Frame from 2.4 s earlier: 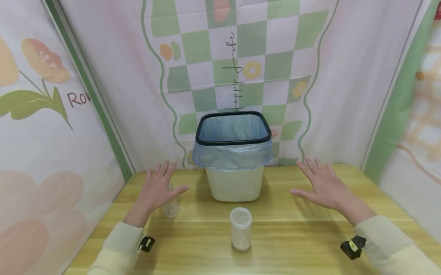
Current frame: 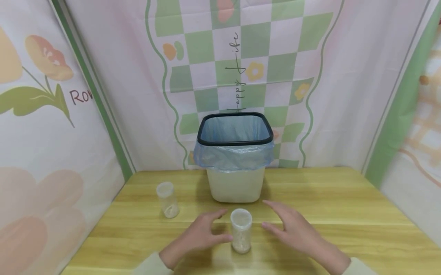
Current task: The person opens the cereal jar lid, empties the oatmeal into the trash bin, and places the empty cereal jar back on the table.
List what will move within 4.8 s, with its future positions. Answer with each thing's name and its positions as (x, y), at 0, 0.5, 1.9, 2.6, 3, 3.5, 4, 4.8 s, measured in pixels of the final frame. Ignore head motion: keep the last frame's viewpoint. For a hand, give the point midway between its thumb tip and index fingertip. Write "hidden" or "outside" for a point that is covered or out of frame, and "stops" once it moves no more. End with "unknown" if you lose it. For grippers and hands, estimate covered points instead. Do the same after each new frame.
clear plastic cereal jar: (241, 235) (241, 235) (239, 235) (238, 236) (239, 237) (239, 238) (239, 241) (238, 245)
round translucent jar lid: (241, 217) (241, 217) (242, 219) (250, 220) (252, 220) (252, 221) (251, 223) (249, 225)
left hand: (239, 223) (249, 230) (253, 234) (250, 235) (251, 236) (252, 238) (251, 242) (251, 246)
right hand: (272, 212) (264, 216) (254, 221) (255, 219) (255, 219) (256, 220) (256, 223) (256, 224)

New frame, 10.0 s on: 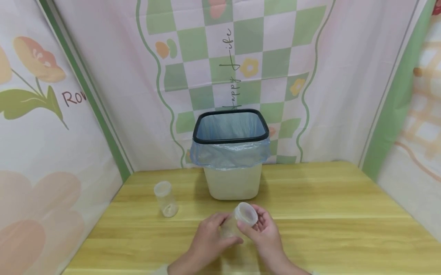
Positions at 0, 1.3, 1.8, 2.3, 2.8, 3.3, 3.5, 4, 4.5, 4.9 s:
clear plastic cereal jar: (234, 228) (234, 239) (235, 234) (235, 231) (236, 232) (237, 237) (237, 237) (234, 230) stops

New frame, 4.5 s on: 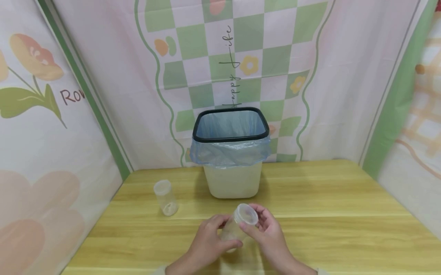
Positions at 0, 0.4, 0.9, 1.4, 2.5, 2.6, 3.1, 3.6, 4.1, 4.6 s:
round translucent jar lid: (246, 215) (247, 210) (256, 203) (272, 193) (284, 196) (285, 197) (291, 206) (292, 213) (288, 211) (284, 212)
right hand: (253, 215) (255, 209) (265, 201) (279, 193) (290, 195) (291, 197) (300, 209) (305, 216) (302, 214) (297, 214)

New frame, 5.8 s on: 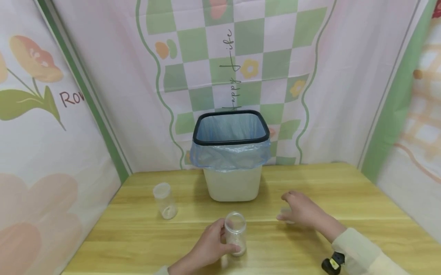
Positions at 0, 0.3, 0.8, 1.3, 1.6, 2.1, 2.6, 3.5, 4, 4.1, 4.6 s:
clear plastic cereal jar: (236, 234) (236, 233) (236, 233) (237, 234) (236, 233) (240, 229) (242, 228) (244, 228) (250, 224) (253, 223) (263, 218)
left hand: (247, 235) (245, 232) (246, 227) (247, 228) (246, 225) (244, 223) (245, 224) (247, 225) (238, 207) (235, 200) (220, 162)
right hand: (289, 209) (282, 210) (273, 221) (269, 232) (266, 232) (258, 230) (254, 231) (254, 232) (260, 228) (262, 227) (272, 223)

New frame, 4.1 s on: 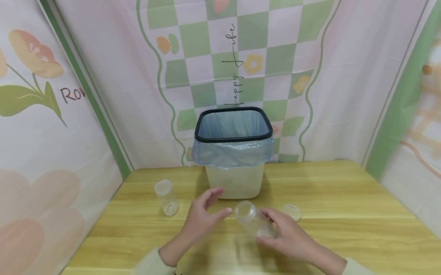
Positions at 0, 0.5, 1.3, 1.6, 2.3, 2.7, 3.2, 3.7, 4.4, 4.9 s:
clear plastic cereal jar: (255, 222) (265, 217) (273, 210) (280, 203) (294, 166) (295, 141) (283, 116) (265, 106) (256, 107) (254, 111)
left hand: (237, 198) (222, 160) (226, 137) stops
right hand: (264, 225) (274, 221) (281, 215) (288, 207) (303, 172) (305, 147) (296, 117) (281, 105) (271, 102) (270, 105)

